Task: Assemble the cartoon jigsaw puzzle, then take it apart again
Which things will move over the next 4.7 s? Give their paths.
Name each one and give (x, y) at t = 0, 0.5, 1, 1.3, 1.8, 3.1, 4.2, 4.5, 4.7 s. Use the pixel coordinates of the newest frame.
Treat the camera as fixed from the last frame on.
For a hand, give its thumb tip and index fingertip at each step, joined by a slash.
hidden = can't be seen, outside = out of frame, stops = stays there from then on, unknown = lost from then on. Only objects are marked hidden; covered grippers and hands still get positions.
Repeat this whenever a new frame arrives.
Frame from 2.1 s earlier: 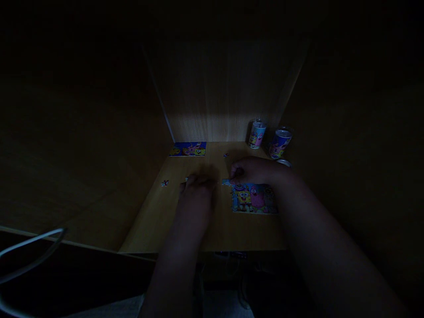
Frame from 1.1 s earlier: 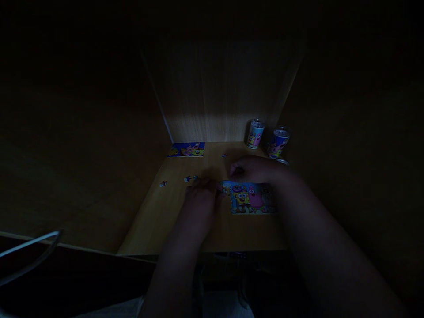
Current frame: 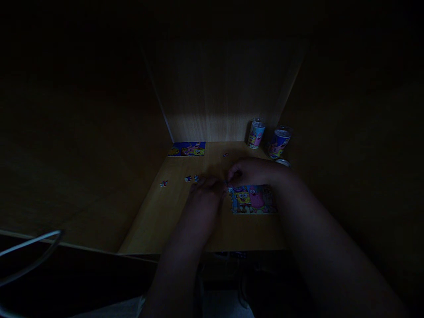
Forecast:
small blue patterned jigsaw piece: (195, 178) (195, 178) (195, 178) (195, 178) hidden (222, 194) (225, 194) stops
left hand: (223, 193)/(227, 195) (223, 193)/(228, 196) (224, 195)/(231, 196) (224, 193)/(228, 193) (179, 187)/(184, 180) (218, 197)/(221, 195) (226, 199)/(224, 194) stops
right hand: (231, 188)/(230, 187) (231, 189)/(230, 186) (232, 189)/(231, 186) (232, 188)/(232, 186) (231, 180)/(232, 180) (230, 177)/(232, 178) (229, 177)/(233, 179) (229, 177)/(232, 178) (232, 186)/(233, 181)

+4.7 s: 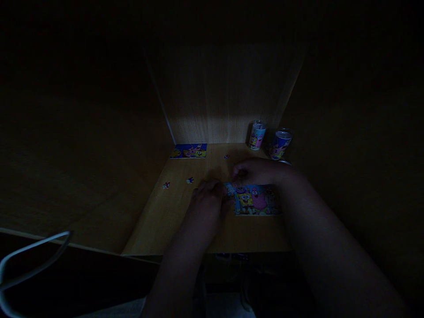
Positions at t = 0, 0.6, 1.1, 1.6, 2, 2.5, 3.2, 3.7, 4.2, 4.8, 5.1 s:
small blue and white jigsaw piece: hidden hidden hidden (241, 168) (240, 168) (232, 167) (226, 178) (225, 176) (224, 179) stops
left hand: (229, 202)/(226, 198) (230, 201)/(228, 196) (234, 203)/(234, 204) (236, 206)/(235, 201) (242, 211)/(236, 200) (237, 203)/(233, 188) (221, 187)/(229, 180) (225, 187)/(223, 178) (218, 184)/(222, 180) stops
right hand: (233, 187)/(235, 183) (239, 197)/(234, 185) (239, 169)/(239, 171) (247, 161)/(247, 162) (241, 171)/(244, 169) (233, 170)/(232, 168) (229, 188)/(225, 179) (225, 180)/(226, 176) (225, 181)/(225, 181) (225, 183)/(225, 182) (225, 185)/(225, 182)

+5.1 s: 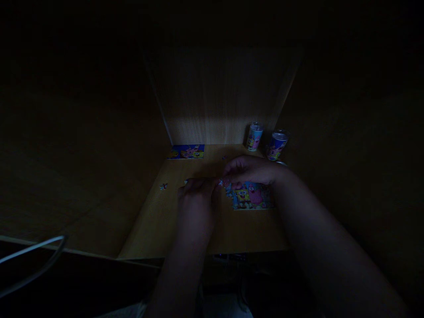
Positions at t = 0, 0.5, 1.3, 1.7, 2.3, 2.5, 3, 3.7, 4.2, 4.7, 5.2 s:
small blue and white jigsaw piece: (221, 183) (221, 181) (219, 182) (221, 182) (225, 186) (228, 196) (229, 198) hidden hidden hidden hidden
small turquoise jigsaw piece: hidden hidden hidden hidden hidden hidden hidden hidden (242, 163) (241, 163) (226, 170)
left hand: (216, 187)/(220, 182) (220, 187)/(218, 184) (213, 187)/(217, 182) (216, 188)/(218, 183) (222, 191)/(224, 187) (227, 200)/(230, 196) (227, 203)/(231, 197) (228, 203)/(232, 203) (229, 203)/(232, 204) (239, 209)/(238, 206) (223, 193)/(227, 191)
right hand: (224, 186)/(223, 183) (225, 185)/(221, 180) (224, 186)/(221, 180) (224, 185)/(221, 181) (224, 182)/(228, 185) (223, 160)/(230, 170) (223, 160)/(232, 169) (232, 158)/(239, 165) (245, 158)/(245, 158) (240, 163)/(243, 162) (225, 172)/(225, 167)

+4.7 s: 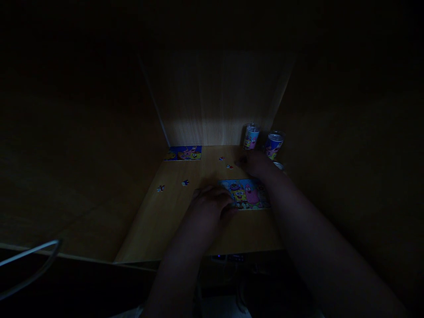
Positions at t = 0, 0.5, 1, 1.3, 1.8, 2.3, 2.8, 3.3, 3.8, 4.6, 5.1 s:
small turquoise jigsaw piece: (238, 164) (223, 171) (217, 179) (216, 182) (217, 180) (210, 184) (210, 188) (209, 188) hidden hidden hidden
small red and yellow jigsaw piece: (229, 167) (229, 167) (229, 167) (229, 167) (229, 167) (229, 167) (228, 167) (227, 169) (220, 174) (220, 185) (226, 203)
left hand: (235, 211)/(234, 207) (220, 194)/(224, 192) (216, 191)/(217, 182) (213, 187)/(217, 182) (215, 188)/(217, 180) (209, 191)/(209, 187) (208, 193)/(206, 192) (207, 194)/(204, 192) (209, 192)/(210, 184) (215, 191)/(217, 187) (222, 209)/(226, 206)
right hand: (237, 165)/(239, 163) (222, 174)/(222, 169) (220, 184)/(217, 176) (219, 185)/(219, 182) (220, 189)/(222, 188) (228, 157)/(229, 163) (229, 167)/(231, 166) (230, 172)/(230, 170) (222, 175)/(220, 173) (219, 184)/(215, 170) (219, 172)/(219, 168)

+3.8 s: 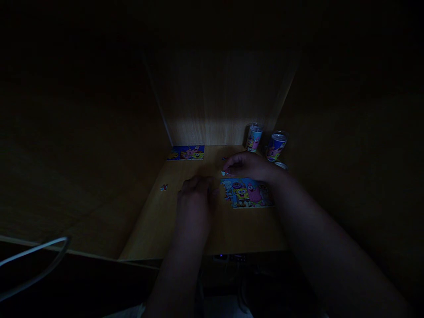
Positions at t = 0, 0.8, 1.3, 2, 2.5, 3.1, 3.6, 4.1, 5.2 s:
small turquoise jigsaw piece: hidden hidden hidden hidden (209, 189) (213, 192) (217, 196) (221, 196) (223, 195)
small red and yellow jigsaw piece: (223, 173) (223, 184) (230, 202) (230, 204) (229, 203) (229, 203) (230, 203) (231, 207) (231, 210)
left hand: (212, 191)/(213, 183) (219, 190)/(221, 186) (226, 208)/(229, 205) (228, 207)/(233, 208) (196, 189)/(200, 187) (211, 195)/(213, 193) (215, 199)/(216, 197) (219, 198)/(220, 196) (217, 196)/(223, 197)
right hand: (225, 174)/(224, 172) (223, 183)/(219, 169) (222, 171)/(223, 168) (222, 169)/(224, 170) (232, 157)/(235, 161) (226, 162)/(233, 169) (231, 188)/(231, 183) (232, 195)/(231, 186) (231, 198)/(228, 189)

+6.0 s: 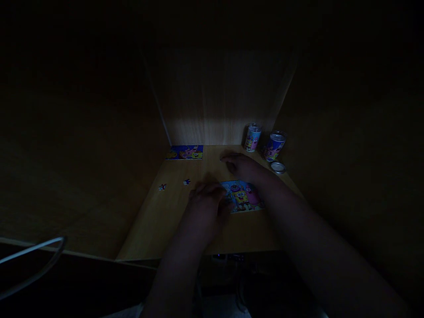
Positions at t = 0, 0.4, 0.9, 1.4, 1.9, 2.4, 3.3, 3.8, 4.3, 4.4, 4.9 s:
small pink and blue jigsaw piece: (223, 159) (224, 166) (224, 167) (223, 168) (223, 168) (218, 179) (219, 192) (221, 196) stops
left hand: (230, 205)/(229, 199) (233, 209)/(229, 197) (229, 204)/(225, 192) (200, 189)/(204, 187) (200, 190)/(205, 187) (216, 191)/(215, 181) (216, 199)/(219, 195) (220, 203)/(223, 199) (221, 203)/(225, 200) (220, 202)/(226, 200) (219, 200)/(226, 199)
right hand: (228, 165)/(219, 163) (223, 168)/(226, 166) (224, 168)/(225, 168) (224, 167)/(225, 167) (223, 169)/(223, 168) (218, 181)/(219, 175) (221, 169)/(226, 170) stops

